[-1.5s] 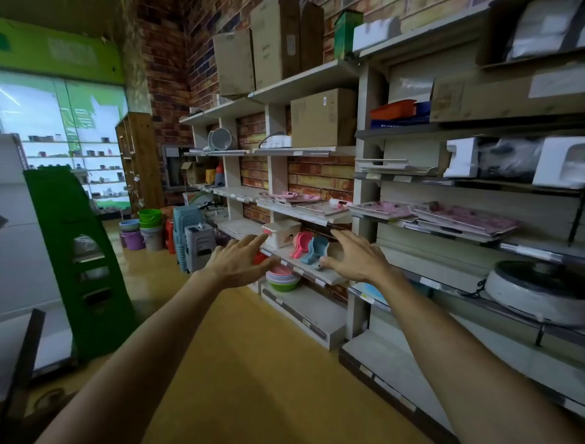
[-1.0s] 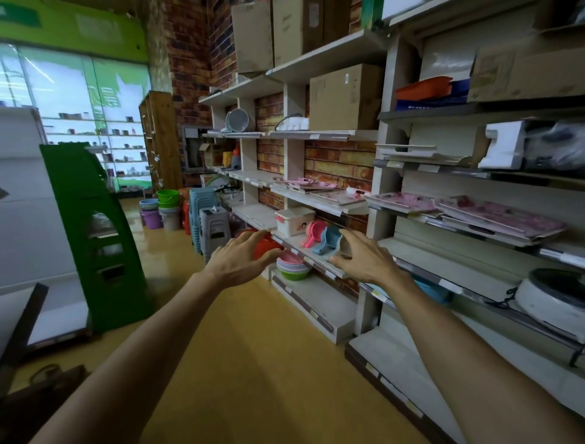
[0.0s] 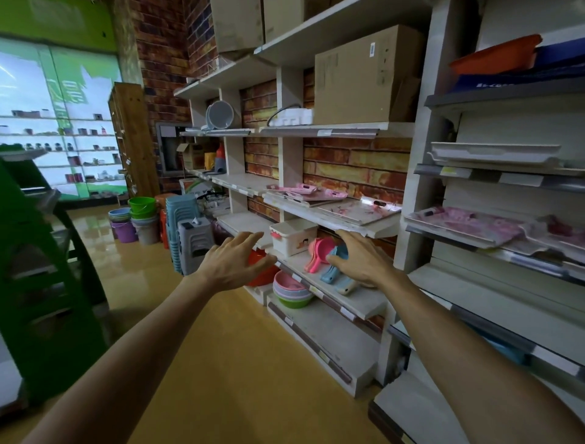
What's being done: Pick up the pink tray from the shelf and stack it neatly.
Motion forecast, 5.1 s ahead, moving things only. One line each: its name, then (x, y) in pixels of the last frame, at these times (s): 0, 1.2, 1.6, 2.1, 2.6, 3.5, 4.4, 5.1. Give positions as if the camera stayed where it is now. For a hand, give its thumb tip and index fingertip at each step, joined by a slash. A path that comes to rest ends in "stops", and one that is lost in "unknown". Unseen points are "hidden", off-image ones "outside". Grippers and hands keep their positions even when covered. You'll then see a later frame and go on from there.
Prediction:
pink floral tray: (293, 190) (293, 190) (293, 190) (293, 190) (292, 190) (295, 180) (301, 176) (291, 181)
left hand: (277, 256)/(263, 229) (263, 191)/(259, 182) (258, 181)/(257, 174) (268, 184)/(269, 176) (275, 190)/(280, 188) (280, 174)/(278, 175) (281, 165)/(283, 166) (273, 177)/(274, 178)
right hand: (327, 256)/(339, 227) (286, 192)/(291, 182) (281, 177)/(287, 170) (288, 176)/(294, 172) (294, 173)/(300, 171) (305, 169)/(308, 176) (313, 168)/(316, 172) (300, 178)/(301, 178)

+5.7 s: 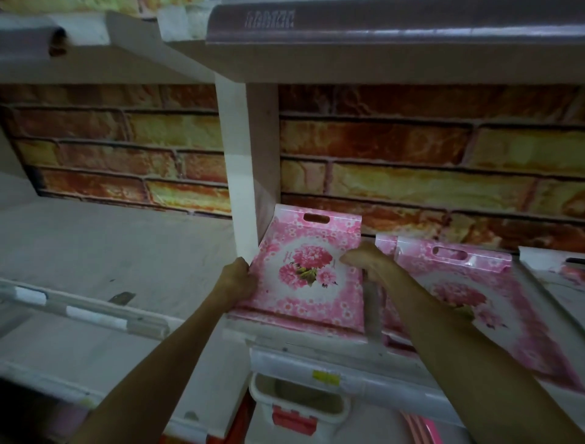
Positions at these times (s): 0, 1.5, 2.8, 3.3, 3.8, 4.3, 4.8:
pink floral tray: (460, 302) (462, 309) (367, 237) (314, 256) (307, 274) (308, 277) (312, 277)
left hand: (250, 275)/(246, 271) (410, 297)/(400, 301) (315, 235)/(319, 240) (263, 245)/(254, 252) (259, 265)/(250, 269) (260, 272)/(253, 271) (298, 252)/(296, 258)
right hand: (342, 261)/(342, 259) (501, 263)/(493, 268) (430, 248)/(433, 251) (364, 266)/(373, 273) (355, 281)/(363, 295) (356, 285)/(364, 294) (441, 318)/(440, 321)

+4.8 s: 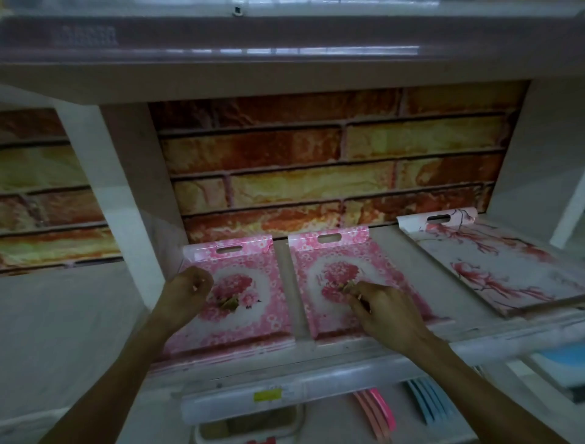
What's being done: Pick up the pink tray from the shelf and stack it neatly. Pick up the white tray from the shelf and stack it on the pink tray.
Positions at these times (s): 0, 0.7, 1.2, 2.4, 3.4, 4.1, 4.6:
pink floral tray: (340, 284) (353, 282) (369, 265) (257, 256) (220, 296) (231, 289) hidden
left hand: (210, 277)/(210, 284) (307, 265)/(290, 262) (304, 239)/(302, 247) (206, 272)/(197, 259) (170, 306)/(173, 302) (293, 249)/(304, 244) (564, 220)/outside
right hand: (351, 297)/(352, 300) (377, 280)/(372, 280) (401, 269)/(397, 266) (303, 264)/(304, 263) (278, 296)/(279, 298) (396, 220)/(394, 222) outside

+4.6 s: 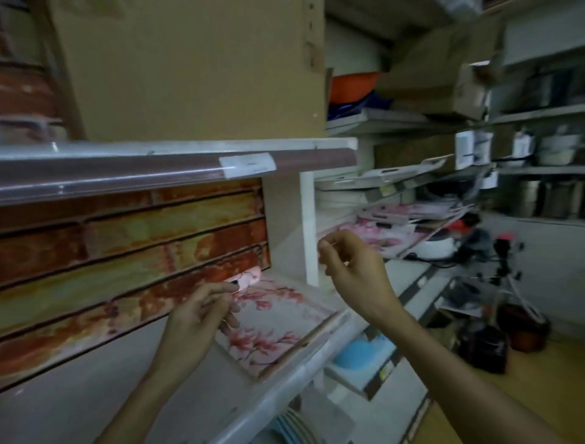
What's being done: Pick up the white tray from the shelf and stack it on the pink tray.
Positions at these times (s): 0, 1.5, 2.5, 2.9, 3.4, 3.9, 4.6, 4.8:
white plaid and floral tray: (379, 176) (378, 174) (444, 166) (487, 203) (487, 254) (421, 287) (293, 304) (267, 291)
left hand: (227, 298)/(239, 293) (404, 186)/(408, 182) (443, 178)/(442, 170) (474, 208)/(475, 199) (475, 259)/(464, 255) (421, 294)/(403, 285) (283, 318)/(277, 313) (250, 299)/(243, 295)
right hand: (323, 243)/(321, 250) (426, 156)/(423, 163) (511, 154)/(497, 164) (570, 166)/(567, 175) (547, 199)/(535, 216) (479, 229)/(468, 244) (357, 265)/(349, 268) (341, 271)/(333, 262)

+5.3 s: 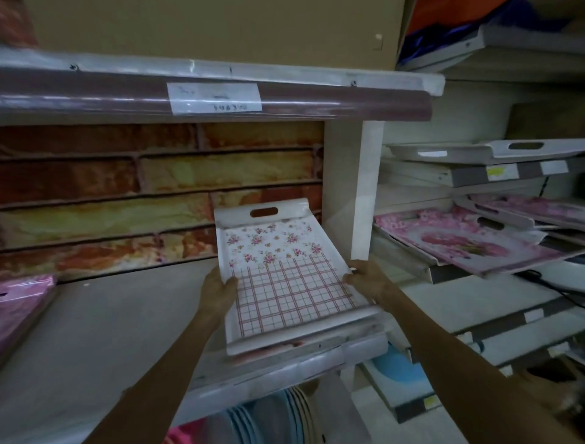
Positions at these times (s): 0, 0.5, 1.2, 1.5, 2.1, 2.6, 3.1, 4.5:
white plaid and floral tray: (282, 275) (282, 295) (281, 299) (292, 296) stops
stained white plaid and floral tray: (484, 151) (484, 151) (484, 151) (484, 151) (484, 151) (494, 154) (524, 149) (467, 241)
left hand: (234, 279)/(233, 269) (234, 299)/(228, 299) (238, 302)/(228, 290) (260, 270)/(265, 267) (455, 158)/(460, 154) (477, 151)/(493, 153) (554, 132)/(572, 133) (449, 204)/(429, 194)
right hand: (345, 279)/(340, 271) (343, 294)/(338, 292) (348, 281)/(351, 274) (389, 244)/(387, 247) (503, 222)/(499, 223) (549, 222)/(541, 225) outside/(562, 160) outside/(582, 229)

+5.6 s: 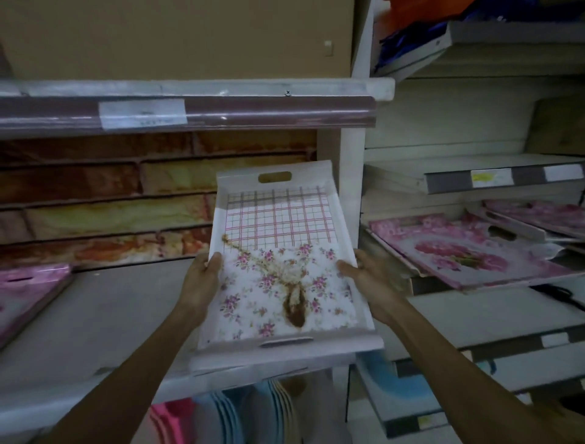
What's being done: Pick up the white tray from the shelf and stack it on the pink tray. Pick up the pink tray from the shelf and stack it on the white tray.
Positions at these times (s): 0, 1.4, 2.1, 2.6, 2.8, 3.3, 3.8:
stained white plaid and floral tray: (279, 261) (264, 297) (250, 293) stops
large pink peony tray: (462, 254) (462, 254) (462, 254) (469, 255) (466, 256) (473, 277) (455, 326)
left hand: (217, 251)/(223, 257) (209, 298)/(206, 297) (337, 259)/(345, 263) (470, 269)/(472, 274) (467, 274)/(462, 270) (453, 294)/(449, 297) (428, 333)/(427, 337)
right hand: (336, 263)/(336, 255) (308, 297)/(312, 291) (452, 228)/(443, 231) (579, 220)/(563, 225) outside/(575, 222) (578, 234)/(570, 249) (554, 267)/(546, 289)

